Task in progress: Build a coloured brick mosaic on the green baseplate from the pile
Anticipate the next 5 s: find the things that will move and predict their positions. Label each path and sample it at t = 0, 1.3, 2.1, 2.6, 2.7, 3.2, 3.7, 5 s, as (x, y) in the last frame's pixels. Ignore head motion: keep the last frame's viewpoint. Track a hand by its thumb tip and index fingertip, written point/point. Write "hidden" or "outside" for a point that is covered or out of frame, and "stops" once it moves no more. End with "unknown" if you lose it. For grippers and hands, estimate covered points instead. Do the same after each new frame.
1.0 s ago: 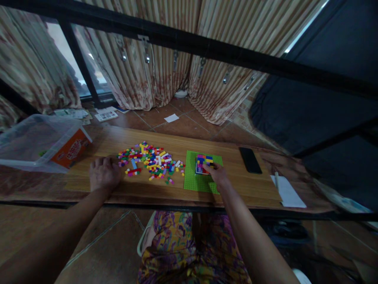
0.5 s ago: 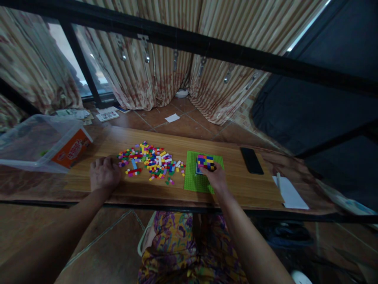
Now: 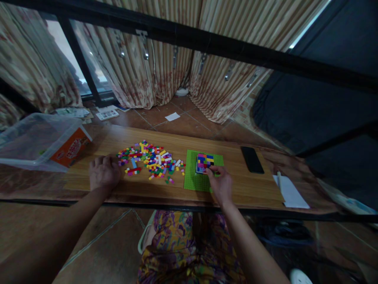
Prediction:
right hand: (208, 168)/(209, 169) (205, 167)/(204, 173) (204, 168)/(204, 173) (205, 173)/(205, 176) (203, 179)/(201, 181) (181, 183)/(179, 184) (167, 177)/(164, 169) (162, 174)/(161, 173)

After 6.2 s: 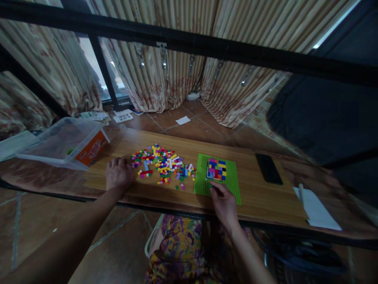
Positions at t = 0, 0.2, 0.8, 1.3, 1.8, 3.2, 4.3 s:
small dark green brick: (211, 186) (216, 180) (210, 175) stops
right hand: (212, 188)/(209, 183) (218, 183)/(215, 178) (212, 175)/(210, 172) (211, 174)/(210, 175) (212, 175)/(210, 175) (173, 178)/(168, 178) (174, 178)/(171, 179)

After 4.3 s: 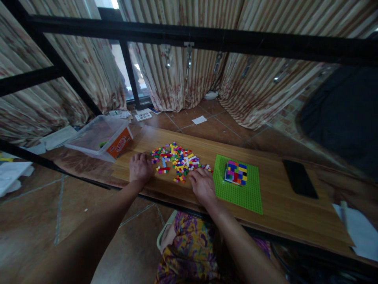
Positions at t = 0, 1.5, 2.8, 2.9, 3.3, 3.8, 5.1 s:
small purple brick: hidden hidden (195, 174) (195, 174) (195, 175) (240, 180) (236, 178)
right hand: (190, 177)/(187, 177) (230, 176)/(226, 174) (201, 183)/(198, 181) (195, 180)/(194, 179) (194, 177)/(193, 179) (241, 179)/(237, 181) (238, 178)/(234, 179)

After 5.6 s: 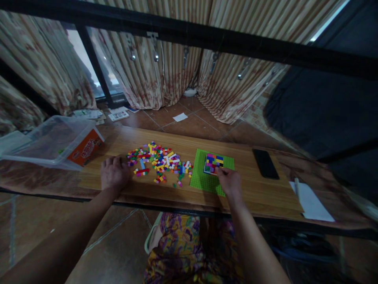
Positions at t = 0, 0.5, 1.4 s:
right hand: (216, 167)/(215, 172) (213, 166)/(216, 171) (206, 176)/(206, 178)

